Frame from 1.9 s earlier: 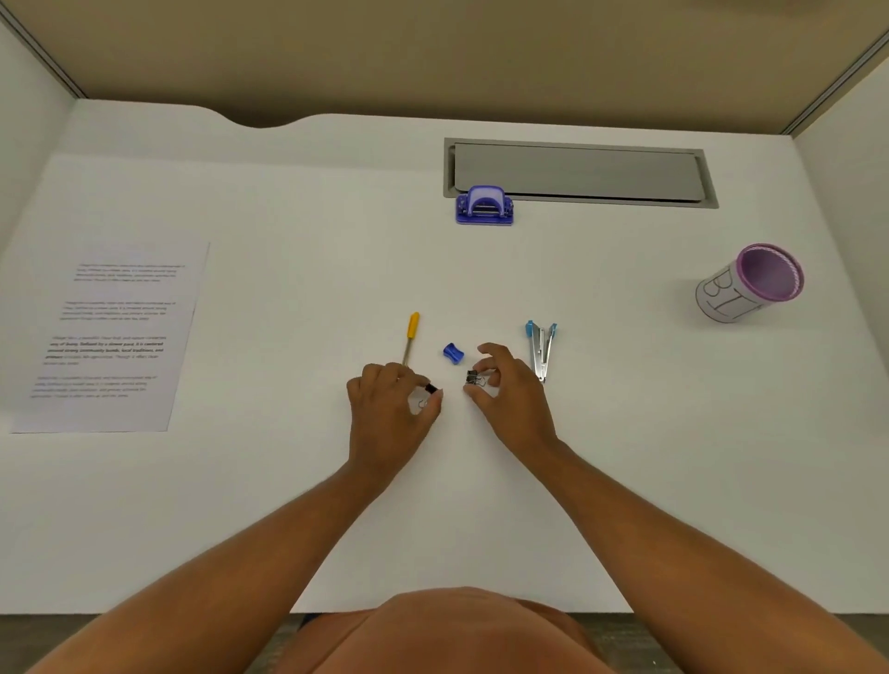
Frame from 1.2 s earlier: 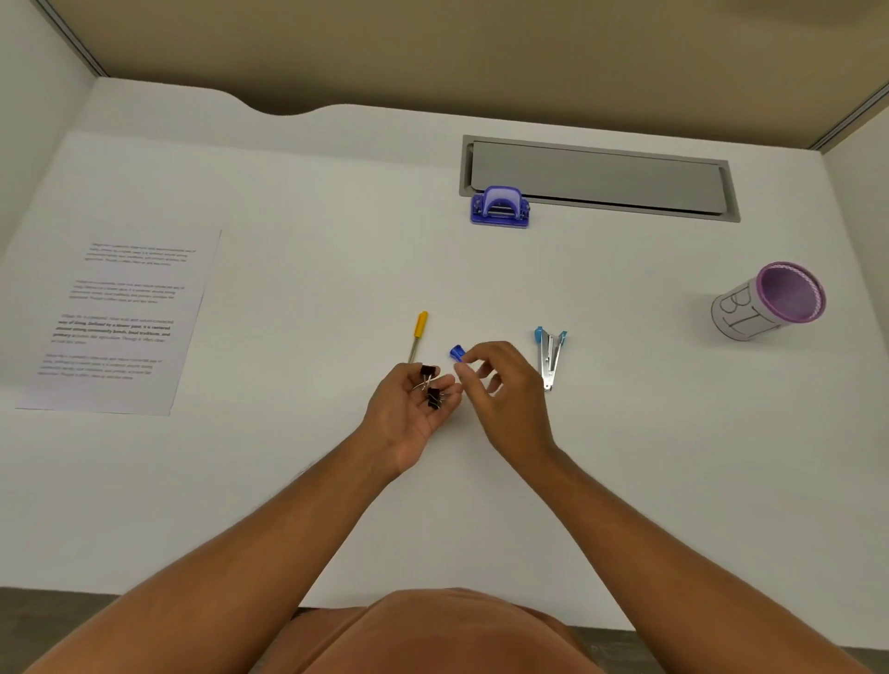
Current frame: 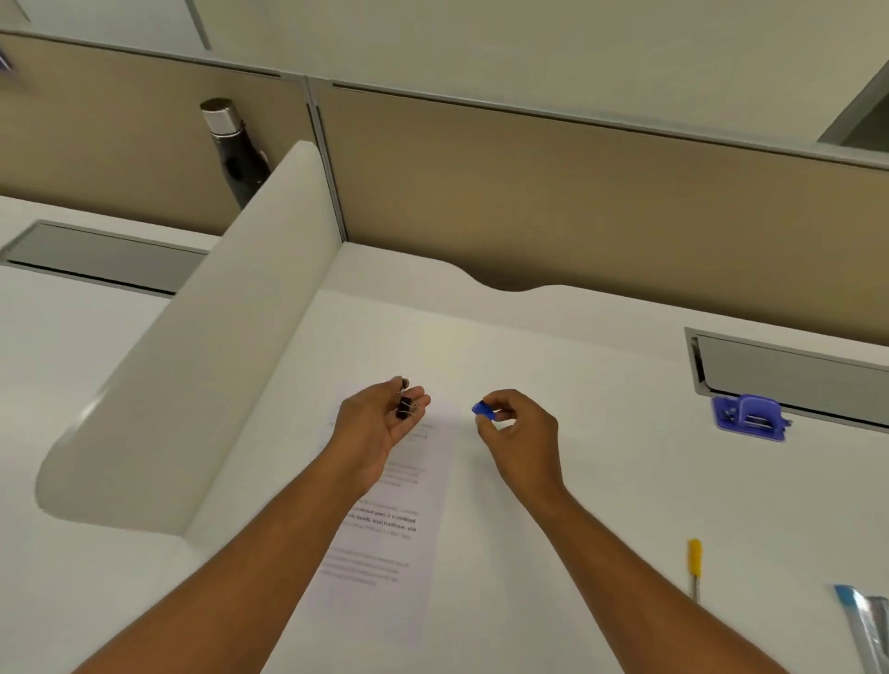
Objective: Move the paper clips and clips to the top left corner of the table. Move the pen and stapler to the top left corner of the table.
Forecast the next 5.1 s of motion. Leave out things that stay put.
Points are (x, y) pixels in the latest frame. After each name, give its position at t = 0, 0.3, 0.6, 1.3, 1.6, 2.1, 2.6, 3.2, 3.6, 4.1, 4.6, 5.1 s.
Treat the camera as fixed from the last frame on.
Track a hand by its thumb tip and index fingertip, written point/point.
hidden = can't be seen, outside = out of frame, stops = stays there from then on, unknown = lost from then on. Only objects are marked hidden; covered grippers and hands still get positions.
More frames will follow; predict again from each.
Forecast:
black binder clip: (404, 386) (388, 316) (376, 266) (379, 276) stops
black binder clip: (403, 409) hidden hidden hidden (343, 282) stops
small blue sharpener: (483, 410) (419, 320) (400, 284) stops
pen with yellow cap: (694, 577) (694, 577) (694, 577) (694, 577) (694, 577) (694, 577) (694, 577) (697, 574) (589, 494) (358, 340) (356, 288) (360, 291)
silver and blue stapler: (867, 628) (867, 628) (867, 628) (867, 628) (867, 628) (867, 628) (867, 628) (857, 612) (720, 547) (481, 376) (429, 301) (421, 294)
left hand: (401, 386)/(410, 389) (367, 287)/(368, 289) (373, 269)/(371, 263) (383, 280)/(373, 257) (444, 358)/(423, 317) (669, 585)/(623, 493) (740, 667)/(686, 592) (692, 597)/(693, 618) (592, 527)/(585, 538) (353, 355)/(349, 348) (342, 291)/(344, 290) (352, 317)/(347, 323)
right hand: (482, 424)/(480, 408) (414, 327)/(416, 315) (401, 286)/(400, 280) (399, 297)/(410, 275) (470, 381)/(486, 343) (661, 568)/(696, 510) outside/(825, 640) (860, 643)/(878, 629) (719, 573)/(732, 564) (477, 392)/(484, 380) (424, 308)/(433, 298) (416, 307)/(428, 306)

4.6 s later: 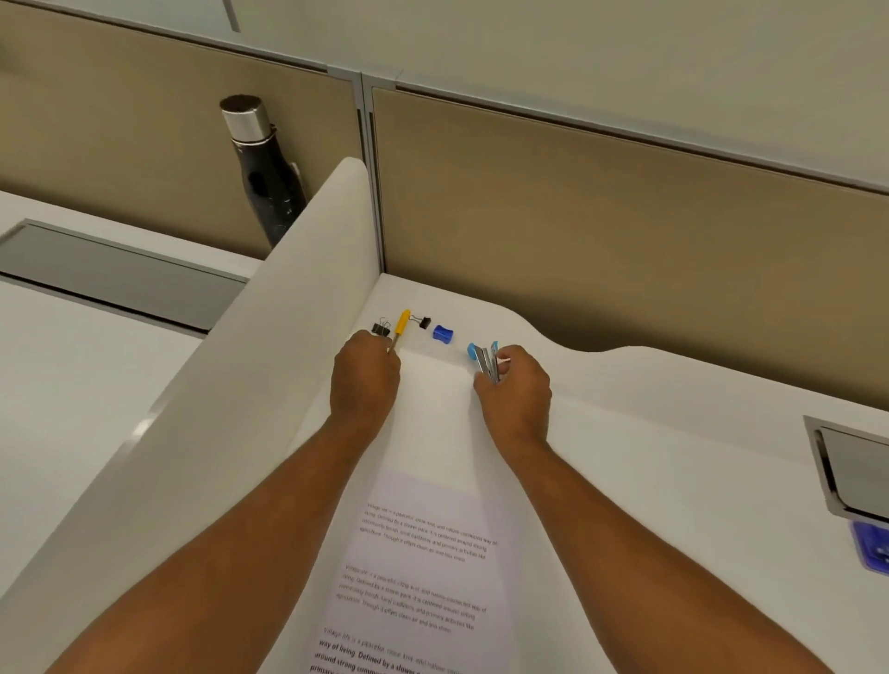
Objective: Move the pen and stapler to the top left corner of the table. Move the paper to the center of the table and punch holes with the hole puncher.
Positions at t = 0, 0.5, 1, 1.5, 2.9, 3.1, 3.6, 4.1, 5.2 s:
pen with yellow cap: (396, 338) (401, 343) (405, 321) stops
silver and blue stapler: (486, 361) (477, 352) (467, 340) stops
printed paper sheets: (414, 591) (414, 591) (414, 591) (414, 591) (421, 642) (453, 668) outside outside outside
left hand: (382, 346)/(382, 342) (392, 380)/(384, 386) (386, 356)/(379, 375) (436, 645)/(422, 566) outside/(426, 604) (384, 645)/(355, 577) outside outside outside
right hand: (481, 373)/(493, 361) (471, 370)/(486, 371) (456, 354)/(473, 363) (506, 527)/(523, 503) (498, 601)/(503, 580) (536, 628)/(541, 602) outside outside outside

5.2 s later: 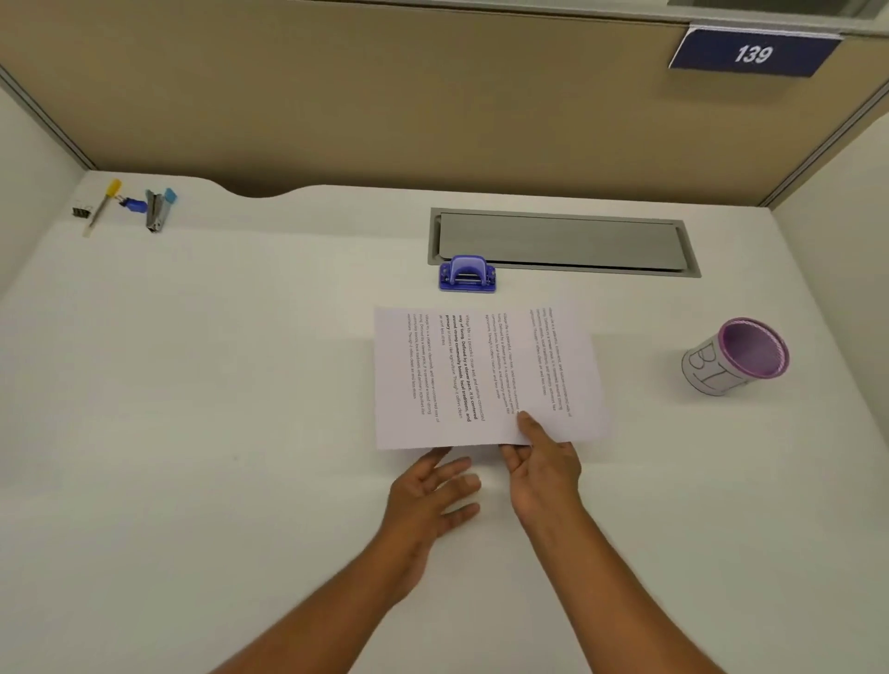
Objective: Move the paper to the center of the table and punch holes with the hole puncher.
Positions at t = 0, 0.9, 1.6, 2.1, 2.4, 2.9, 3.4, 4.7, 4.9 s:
printed paper sheets: (486, 377) (476, 358) (465, 340) (469, 337) (466, 332) (467, 327) stops
left hand: (477, 482)/(456, 442) (467, 398)/(439, 383) (463, 375)/(437, 363) (468, 370)/(445, 359) (465, 365)/(440, 353) (467, 360)/(441, 349) stops
right hand: (515, 417)/(532, 403) (554, 388)/(568, 381) (476, 291)/(470, 262) (464, 299)/(464, 266) (468, 302)/(465, 261) (465, 304)/(466, 258) (466, 303)/(466, 256) stops

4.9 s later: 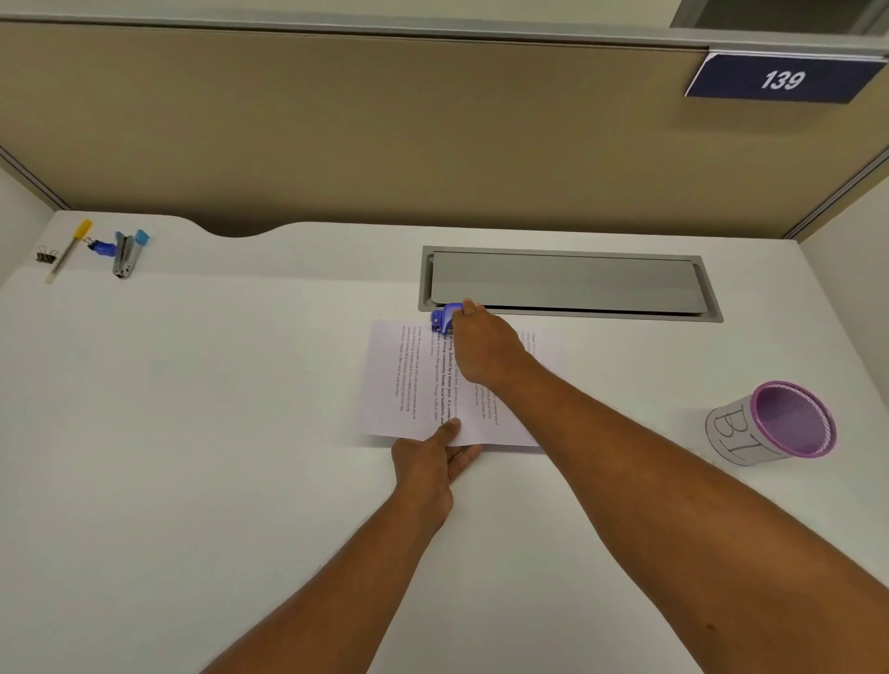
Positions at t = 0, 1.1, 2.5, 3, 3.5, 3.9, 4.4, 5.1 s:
printed paper sheets: (464, 385) (462, 438) (371, 494) (380, 439) (389, 427) (401, 410) (403, 408) (405, 399)
left hand: (462, 424)/(434, 406) (453, 486)/(429, 459) (243, 497)/(256, 473) (248, 451)/(252, 437) (256, 439)/(260, 427) (265, 425)/(270, 413) (266, 418)/(272, 404) (263, 413)/(269, 399)
right hand: (463, 350)/(460, 304) (493, 304)/(484, 285) (472, 505)/(476, 470) (491, 473)/(497, 458) (504, 466)/(509, 454) (513, 458)/(520, 446) (519, 457)/(530, 438) (525, 448)/(534, 425)

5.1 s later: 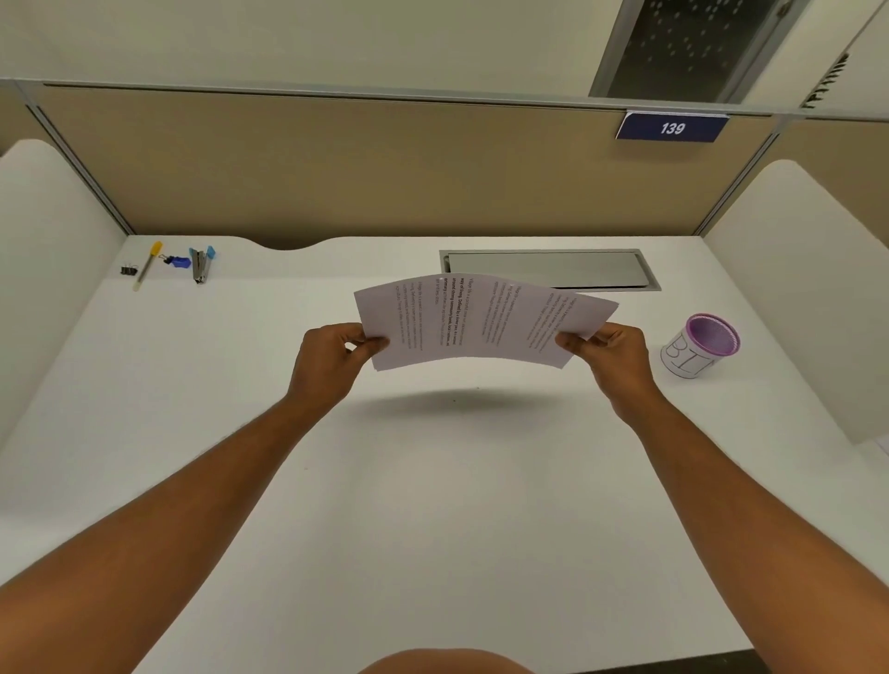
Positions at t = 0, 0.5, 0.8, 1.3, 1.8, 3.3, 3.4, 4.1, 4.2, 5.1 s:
printed paper sheets: (478, 318) (460, 353) (435, 377) (457, 411) (440, 443) (269, 453) stops
left hand: (379, 339)/(378, 333) (364, 389)/(369, 382) (363, 446)/(369, 440) (424, 494)/(421, 489) (367, 435)/(376, 430) (188, 464)/(189, 450) (187, 461)/(189, 451) (185, 454)/(188, 448) (190, 456)/(188, 450) (187, 465)/(184, 457)
right hand: (557, 341)/(562, 323) (544, 334)/(550, 322) (558, 341)/(545, 346) (505, 419)/(505, 406) (486, 425)/(479, 412) (321, 438)/(329, 425) stops

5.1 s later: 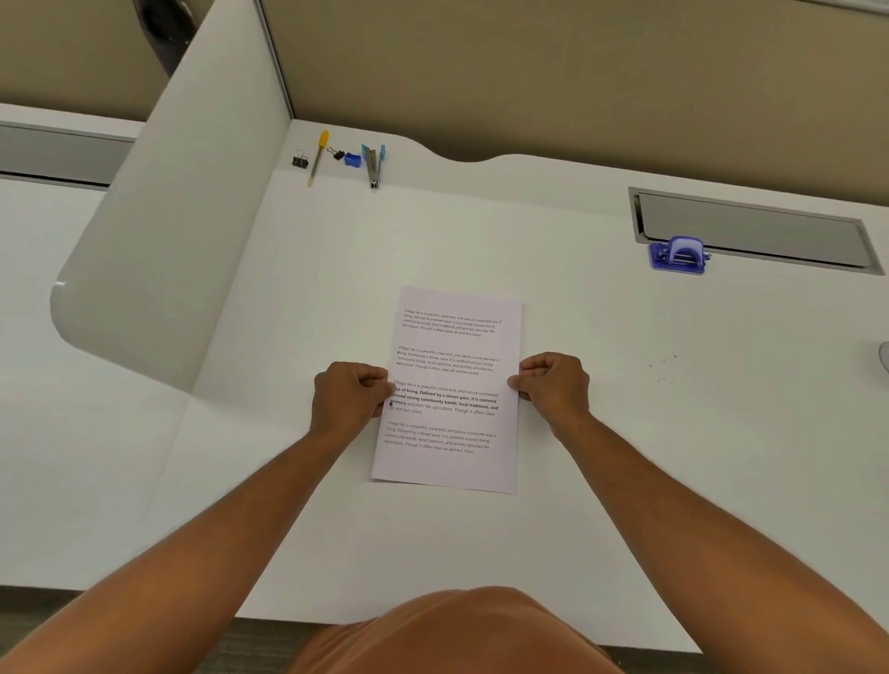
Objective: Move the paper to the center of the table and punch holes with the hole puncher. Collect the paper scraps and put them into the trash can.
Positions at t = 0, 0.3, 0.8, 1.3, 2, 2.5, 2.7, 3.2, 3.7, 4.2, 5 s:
left hand: (387, 387)/(380, 377) (386, 389)/(373, 381) (532, 423)/(534, 411) (626, 365)/(603, 335) (608, 362)/(594, 329) (609, 361)/(593, 329) (610, 360)/(595, 330) (608, 360)/(593, 330) (607, 360)/(593, 331) (605, 358)/(594, 330) (599, 357)/(595, 329)
right hand: (512, 385)/(522, 374) (517, 379)/(530, 371) (643, 448)/(636, 437) (729, 416)/(717, 399) (698, 333)/(698, 311) (691, 306)/(697, 289) (679, 355)/(674, 331) (673, 314)/(674, 290) (663, 305)/(664, 287) (671, 370)/(660, 340) (675, 367)/(681, 333)

